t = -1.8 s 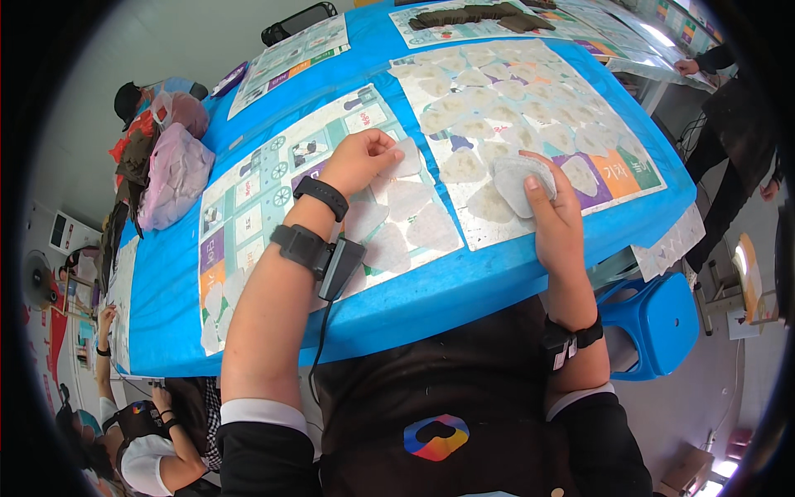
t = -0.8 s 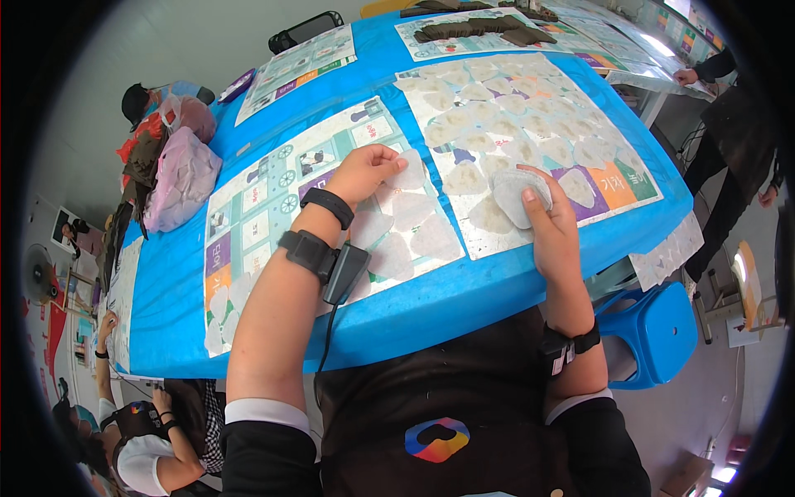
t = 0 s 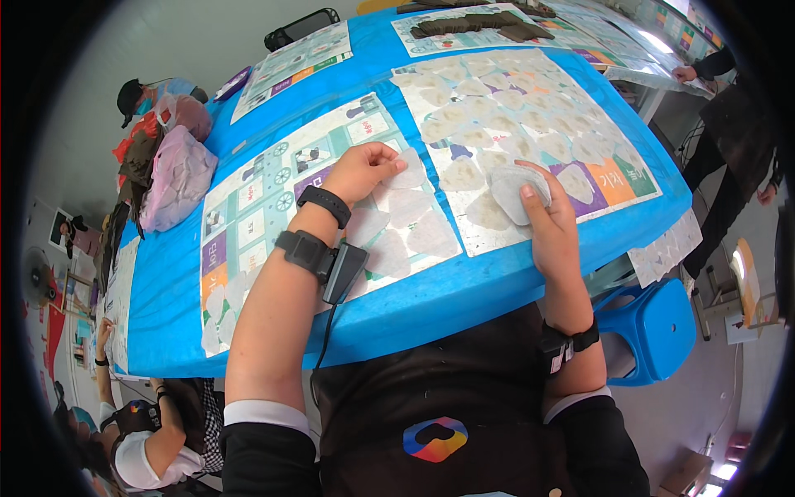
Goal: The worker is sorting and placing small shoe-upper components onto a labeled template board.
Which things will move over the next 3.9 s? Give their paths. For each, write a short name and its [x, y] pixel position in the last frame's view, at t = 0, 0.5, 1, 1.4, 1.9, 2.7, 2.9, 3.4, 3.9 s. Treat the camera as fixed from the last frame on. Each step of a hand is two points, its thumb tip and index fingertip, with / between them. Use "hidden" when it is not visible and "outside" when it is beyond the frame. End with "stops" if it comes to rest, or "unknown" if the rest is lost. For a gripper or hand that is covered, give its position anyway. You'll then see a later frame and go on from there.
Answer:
left hand: [403, 167]/[399, 166] [403, 171]/[396, 169] [405, 172]/[397, 158] [399, 172]/[383, 173] [419, 202]/[420, 170] [514, 192]/[518, 181] [510, 195]/[511, 187] [509, 201]/[512, 194] [453, 150]/[452, 140]

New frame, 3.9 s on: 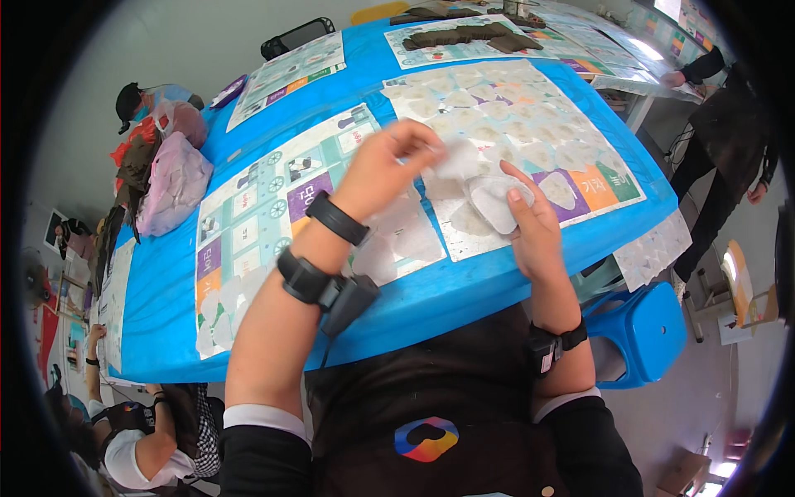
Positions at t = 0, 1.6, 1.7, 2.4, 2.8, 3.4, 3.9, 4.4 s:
stack of white fabric pieces: [498, 203] [496, 206] [496, 206] [483, 204] [483, 201] [482, 202] [487, 204] [477, 207]
thin white fabric piece: [456, 160] [351, 197] [351, 197] hidden hidden hidden hidden hidden
left hand: [437, 161]/[436, 151] [348, 198]/[342, 190] [348, 199]/[342, 190] [355, 237]/[358, 204] [358, 224]/[359, 193] [362, 230]/[356, 193] [478, 207]/[481, 197] [465, 209]/[463, 201]
right hand: [511, 190]/[500, 165] [510, 194]/[497, 172] [510, 194]/[496, 172] [493, 196]/[483, 176] [492, 193]/[483, 169] [494, 193]/[482, 171] [493, 190]/[484, 169] [483, 196]/[473, 174]

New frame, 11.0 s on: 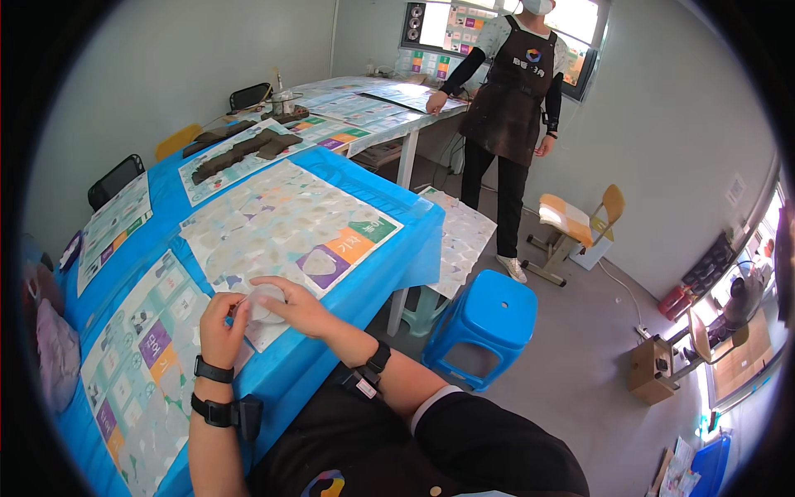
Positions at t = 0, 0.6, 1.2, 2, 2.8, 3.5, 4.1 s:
stack of white fabric pieces: [267, 303] [333, 343] [288, 315] [275, 312] stops
thin white fabric piece: [248, 306] [240, 294] [238, 285] [188, 297] [144, 343] stops
left hand: [244, 306]/[242, 302] [229, 297]/[228, 292] [235, 292]/[231, 288] [169, 303]/[165, 297] [138, 341]/[134, 341] [139, 341]/[135, 339] [142, 348]/[138, 346]
right hand: [261, 301]/[252, 282] [327, 346]/[371, 261] [285, 312]/[272, 287] [267, 313]/[261, 300] stops

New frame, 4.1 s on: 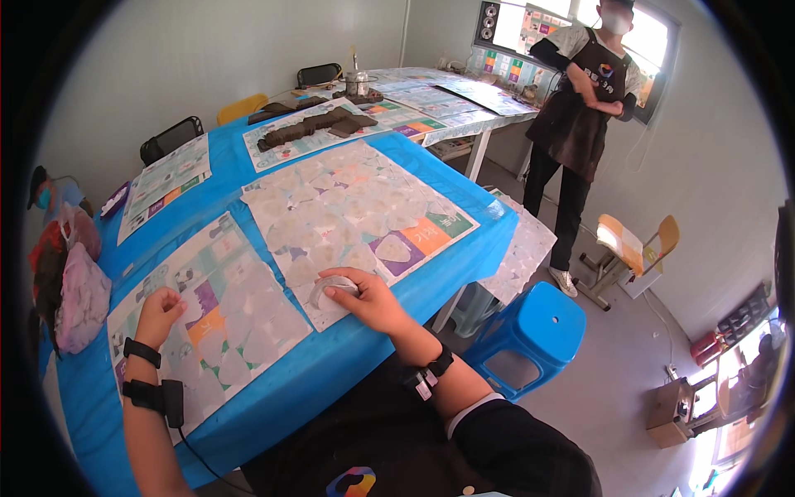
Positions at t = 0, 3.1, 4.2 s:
stack of white fabric pieces: [334, 292] [304, 290] [358, 279]
left hand: [182, 306]/[178, 304] [178, 256]/[176, 242] [215, 291]/[215, 283]
right hand: [329, 293]/[321, 276] [309, 304]/[298, 279] [354, 274]/[351, 260]

